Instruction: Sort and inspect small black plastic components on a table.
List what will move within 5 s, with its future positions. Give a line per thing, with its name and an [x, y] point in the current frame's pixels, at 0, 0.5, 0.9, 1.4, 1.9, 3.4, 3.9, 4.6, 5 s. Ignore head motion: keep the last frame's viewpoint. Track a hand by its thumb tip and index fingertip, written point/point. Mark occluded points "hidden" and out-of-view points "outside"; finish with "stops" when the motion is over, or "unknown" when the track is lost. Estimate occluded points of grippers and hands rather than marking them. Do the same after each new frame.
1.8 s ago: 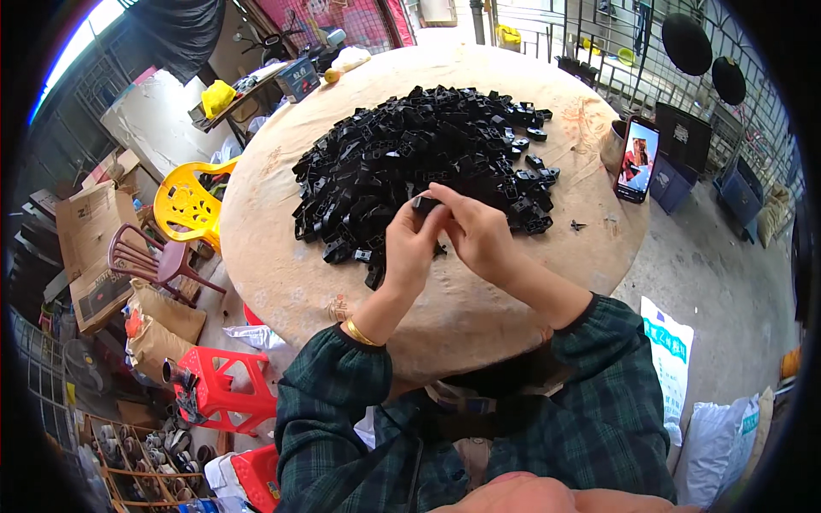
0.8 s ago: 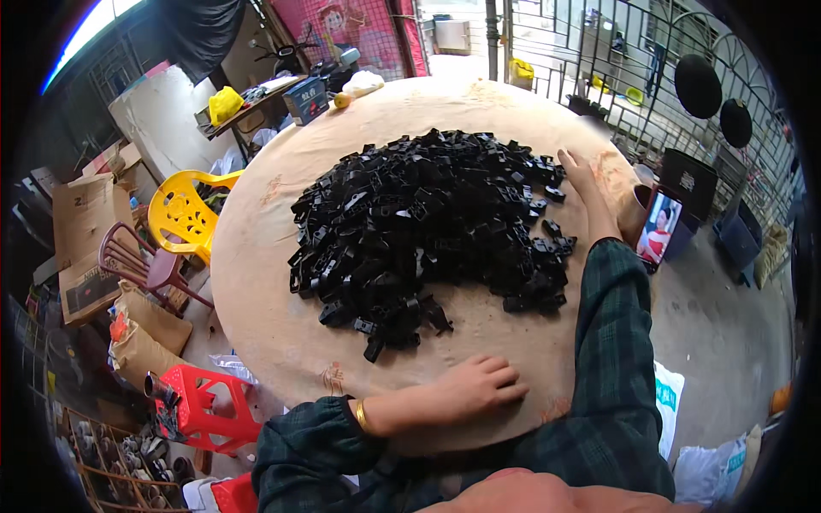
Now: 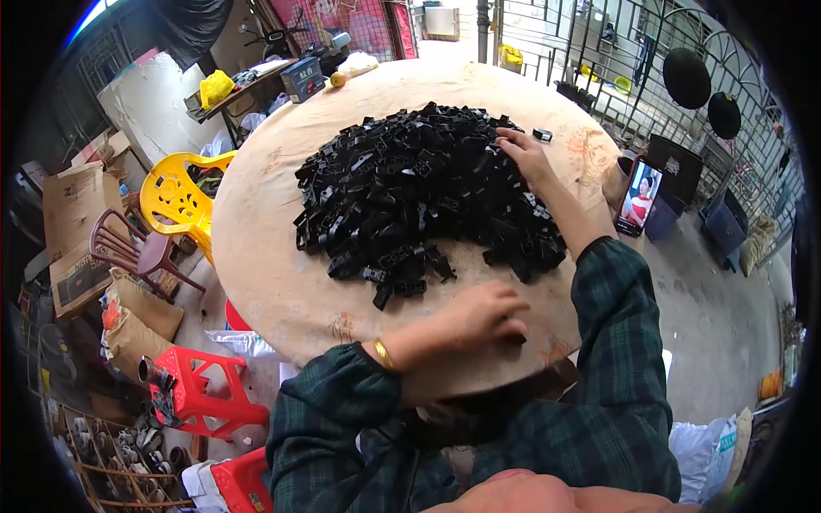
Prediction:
small black plastic component: hidden hidden hidden hidden hidden hidden hidden [463, 247] [441, 239]
left hand: [519, 333]/[525, 308] [454, 227]/[442, 204] [476, 240]/[464, 218] outside outside outside outside [407, 290]/[411, 273] [423, 240]/[423, 229]
right hand: [497, 146]/[493, 135] [463, 193]/[462, 169] [474, 196]/[472, 187] [467, 211]/[469, 203] [464, 215]/[466, 208] [452, 279]/[430, 260] [450, 273]/[431, 255] [455, 254]/[445, 223] [454, 260]/[446, 226]

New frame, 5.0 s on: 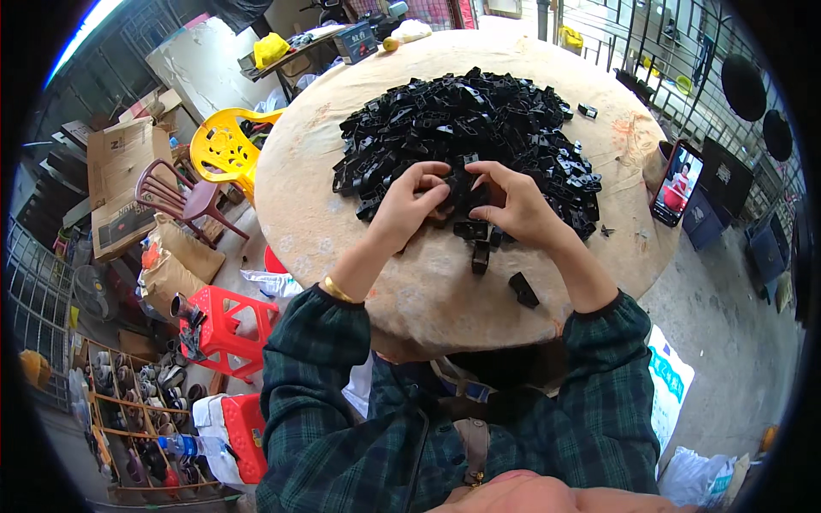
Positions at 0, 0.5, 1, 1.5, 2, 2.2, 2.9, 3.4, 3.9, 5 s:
small black plastic component: [462, 187] [469, 178] [467, 172] [458, 179] [451, 261] [459, 273] stops
small black plastic component: hidden hidden hidden hidden [475, 229] [475, 225] [468, 171] [472, 171] [472, 193] [450, 199]
left hand: [448, 190]/[450, 180] [461, 186]/[469, 172] [453, 183]/[462, 165] [461, 184]/[468, 168] [452, 232]/[449, 227] [448, 222]/[440, 215] [459, 193]/[458, 176] [452, 181]/[463, 170] [459, 202]/[459, 176] [443, 186]/[452, 177]
right hand: [476, 212]/[470, 178] [483, 187]/[473, 161] [480, 188]/[476, 161] [477, 195]/[468, 166] [472, 237]/[469, 217] [475, 237]/[471, 219] [483, 174]/[480, 174] [480, 185]/[476, 173] [482, 199]/[473, 188] [482, 212]/[480, 198]

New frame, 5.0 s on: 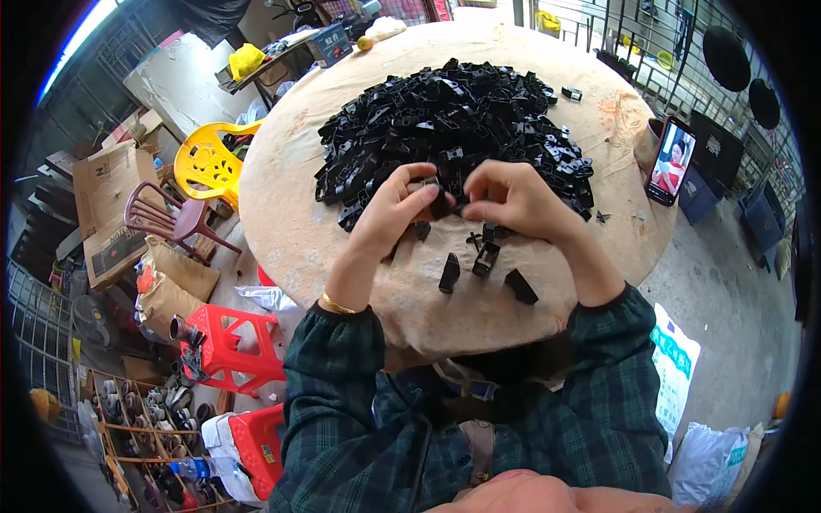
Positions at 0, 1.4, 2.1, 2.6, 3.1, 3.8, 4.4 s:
small black plastic component: [437, 200] [452, 262] stops
small black plastic component: hidden [467, 178] [461, 185] [454, 183] [490, 247] [487, 294] [487, 294]
small black plastic component: hidden hidden hidden hidden hidden [501, 219] [466, 180]
left hand: [430, 185]/[439, 174] [453, 188]/[451, 164] [454, 198]/[452, 162] [447, 186]/[444, 156] [495, 238]/[494, 225] [496, 229]/[492, 209] [464, 179]/[465, 171]
right hand: [473, 209]/[469, 195] [479, 173]/[468, 175] [479, 184]/[473, 179] [462, 190]/[457, 184] [524, 184]/[526, 175] [514, 168]/[518, 146] [502, 199]/[507, 187]

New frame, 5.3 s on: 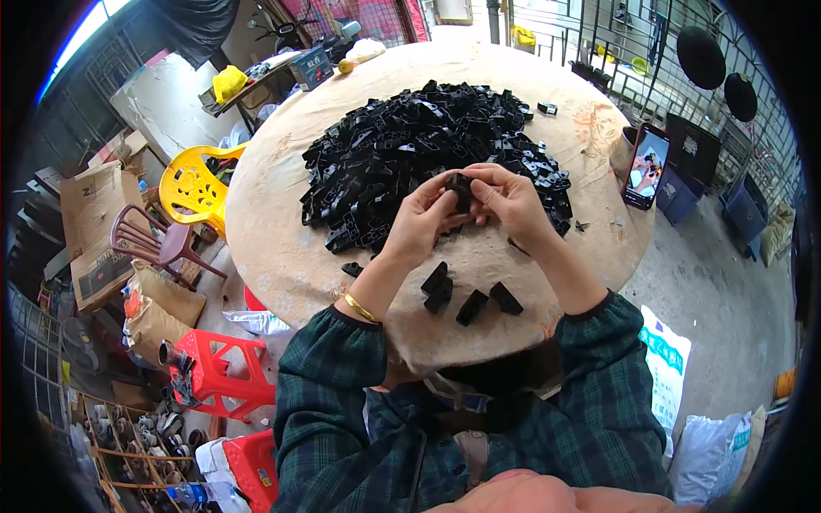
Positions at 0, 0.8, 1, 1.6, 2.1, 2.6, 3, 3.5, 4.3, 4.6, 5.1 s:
small black plastic component: [459, 192] [465, 196] [464, 199] [462, 197] [451, 192] [446, 205] [491, 259] [528, 294] stops
small black plastic component: hidden hidden hidden hidden hidden hidden hidden [530, 141] [459, 187] [455, 189] [445, 188]
left hand: [449, 188]/[458, 174] [464, 214]/[464, 194] [467, 221]/[465, 194] [459, 210]/[466, 196] [453, 197]/[461, 186] [447, 197]/[451, 182] [496, 261]/[507, 223] [465, 221]/[463, 191] [451, 212]/[450, 186] [439, 187]/[440, 176] [439, 196]/[441, 177]
right hand: [473, 185]/[461, 177] [464, 205]/[459, 186] [466, 210]/[461, 190] [472, 205]/[467, 188] [469, 200]/[465, 186] [462, 207]/[455, 192] [536, 137]/[535, 130] [530, 146]/[530, 136] [474, 179]/[463, 175] [469, 184]/[458, 179] [464, 188]/[454, 180]

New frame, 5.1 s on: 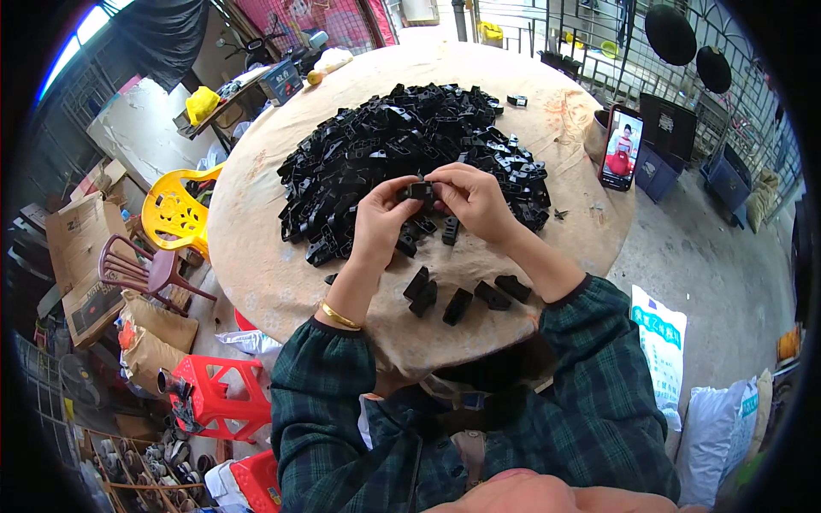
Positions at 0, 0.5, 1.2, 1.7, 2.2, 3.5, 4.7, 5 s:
small black plastic component: [419, 191] [417, 192] [464, 277] [471, 280] stops
small black plastic component: hidden hidden hidden [425, 205] [443, 207] [439, 195] [516, 318] [516, 318]
left hand: [414, 199]/[415, 181] [418, 196]/[416, 178] [463, 260]/[471, 238] [422, 216]/[428, 198] [432, 217]/[434, 199] [439, 219]/[440, 201] [400, 268]/[409, 245] [403, 252]/[407, 240]
right hand: [438, 189]/[427, 182] [431, 189]/[429, 179] [456, 222]/[447, 214] [457, 242]/[453, 228] [449, 226]/[443, 205] [436, 205]/[435, 190] [478, 136]/[482, 124] [437, 198]/[438, 181]

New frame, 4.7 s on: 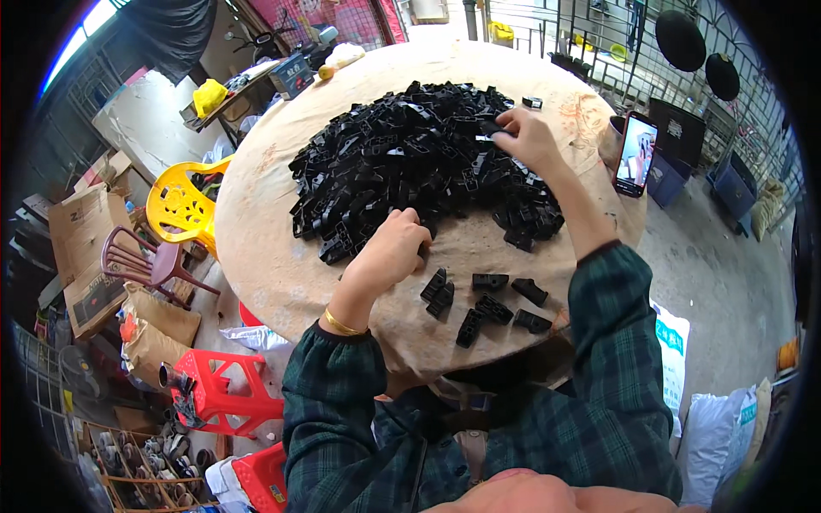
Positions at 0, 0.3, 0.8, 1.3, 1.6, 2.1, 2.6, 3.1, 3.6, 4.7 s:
small black plastic component: hidden hidden [458, 264] [459, 262] [445, 215] [446, 192] [442, 195] [441, 205] hidden [470, 271]
small black plastic component: hidden hidden hidden hidden hidden hidden hidden hidden [529, 174] [460, 181]
left hand: [417, 267]/[426, 245] [419, 251]/[424, 240] [423, 216]/[425, 207] [460, 269]/[469, 254] [451, 222]/[453, 214] [440, 193]/[445, 180] [445, 204]/[440, 183] [453, 215]/[449, 194] [514, 260]/[524, 249] [461, 197]/[463, 187]
right hand: [498, 138]/[501, 126] [458, 199]/[458, 181] [463, 178]/[462, 178] [471, 173]/[461, 169] [459, 200]/[449, 191] [460, 188]/[454, 187] [460, 194]/[455, 184] [497, 172]/[500, 156] [530, 185]/[533, 171] [466, 193]/[463, 177]

